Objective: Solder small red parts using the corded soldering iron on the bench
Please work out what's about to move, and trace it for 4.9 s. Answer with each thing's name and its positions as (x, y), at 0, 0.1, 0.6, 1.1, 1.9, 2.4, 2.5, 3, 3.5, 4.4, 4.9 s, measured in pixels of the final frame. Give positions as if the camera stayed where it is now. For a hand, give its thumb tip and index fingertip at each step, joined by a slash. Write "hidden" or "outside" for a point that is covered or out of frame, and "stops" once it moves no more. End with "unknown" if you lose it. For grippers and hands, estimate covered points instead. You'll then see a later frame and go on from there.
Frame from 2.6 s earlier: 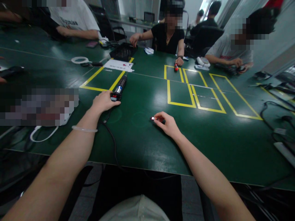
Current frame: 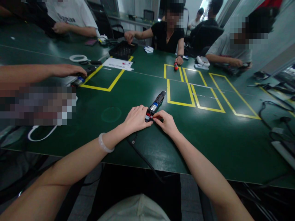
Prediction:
black corded tool with blue label: (156, 106) (156, 106) (156, 105) (146, 98) (119, 86) (121, 87) stops
small red and black part: (152, 118) (152, 118) (151, 117) (138, 109) (114, 96) (128, 99) (131, 100) (150, 121) (154, 118) (154, 117) (155, 116)
left hand: (151, 122)/(148, 113) (152, 121)/(148, 113) (152, 119)/(146, 111) (140, 111)/(134, 103) (118, 98)/(109, 89) (121, 94)/(121, 93) (131, 97)/(132, 97) (153, 118)/(158, 111) (154, 119)/(151, 122) (153, 120)/(153, 118) (132, 100)/(129, 92)

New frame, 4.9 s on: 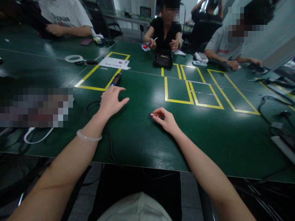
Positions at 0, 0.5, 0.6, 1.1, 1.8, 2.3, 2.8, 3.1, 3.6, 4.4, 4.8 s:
black corded tool with blue label: (115, 82) (113, 86) (113, 86) (116, 87) (148, 102) (152, 105) (152, 105) (152, 104) (145, 99) (107, 83) (107, 82)
small red and black part: (152, 115) (151, 115) (151, 115) (151, 116) (150, 116) (150, 117) (149, 117) (150, 116) (141, 109) (105, 94) hidden
left hand: (128, 99)/(125, 91) (115, 100)/(105, 95) unknown

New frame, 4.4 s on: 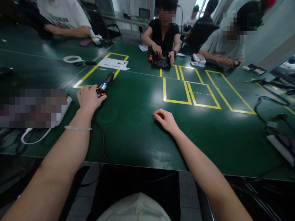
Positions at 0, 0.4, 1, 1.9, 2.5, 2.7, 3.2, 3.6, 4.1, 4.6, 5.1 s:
black corded tool with blue label: (106, 83) (105, 83) (105, 84) (105, 85) (105, 85) (105, 85) (105, 85) (105, 85) (105, 85) (105, 85) (121, 91)
small red and black part: (103, 95) hidden hidden (146, 117) (148, 116) stops
right hand: (155, 115)/(154, 116) (155, 116)/(154, 116) (155, 116)/(153, 117) (148, 119)/(149, 116) (149, 118)/(151, 117) stops

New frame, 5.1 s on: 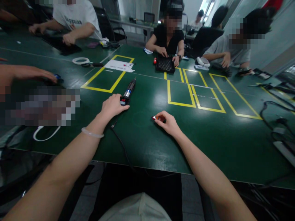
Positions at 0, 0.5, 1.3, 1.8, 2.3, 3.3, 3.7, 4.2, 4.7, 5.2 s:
black corded tool with blue label: (129, 92) (151, 103) (157, 107) (157, 106) (132, 92) (114, 86) stops
small red and black part: (154, 118) (153, 117) (152, 118) (152, 115) (126, 102) (135, 105) (139, 106) (151, 120) (153, 118) (154, 116)
left hand: (130, 106)/(122, 99) (148, 118)/(143, 109) (152, 121)/(150, 112) (152, 118)/(147, 110) (130, 104)/(122, 97) (110, 94)/(106, 93) (139, 102)/(141, 103) (153, 115)/(154, 114) (153, 119)/(151, 121) (153, 119)/(153, 119)
right hand: (156, 121)/(156, 118) (155, 120)/(155, 117) (155, 119)/(153, 119) (158, 119)/(154, 112) (160, 119)/(157, 113) (159, 119)/(156, 114) (158, 119)/(155, 114) (153, 122)/(153, 118) (154, 119)/(155, 117) (156, 119)/(155, 115)

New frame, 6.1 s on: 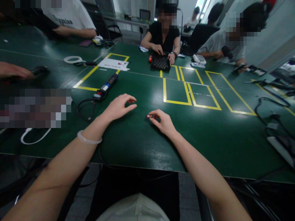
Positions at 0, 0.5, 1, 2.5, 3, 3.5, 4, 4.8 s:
black corded tool with blue label: (106, 87) (106, 86) (108, 87) (151, 106) (151, 106) (148, 104) (131, 96) (108, 86)
small red and black part: (148, 116) (149, 117) (148, 117) (147, 119) (147, 118) (144, 116) (127, 108) (102, 96)
left hand: (136, 106)/(136, 102) (107, 99)/(96, 95) (110, 99)/(103, 93) (147, 121)/(144, 113) (148, 121)/(144, 113) (144, 118)/(140, 109) unknown

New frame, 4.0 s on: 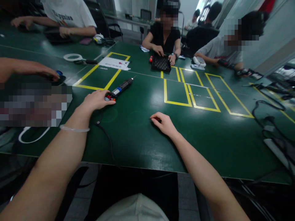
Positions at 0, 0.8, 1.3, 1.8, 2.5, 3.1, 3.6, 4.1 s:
black corded tool with blue label: (133, 96) (109, 85) (108, 87) (108, 87) (108, 87) (108, 87) (108, 86) hidden
small red and black part: (128, 108) (103, 95) (121, 96) (146, 123) (148, 118) stops
right hand: (152, 120)/(150, 120) (152, 120)/(150, 120) (152, 120)/(150, 120) (147, 123)/(148, 122) stops

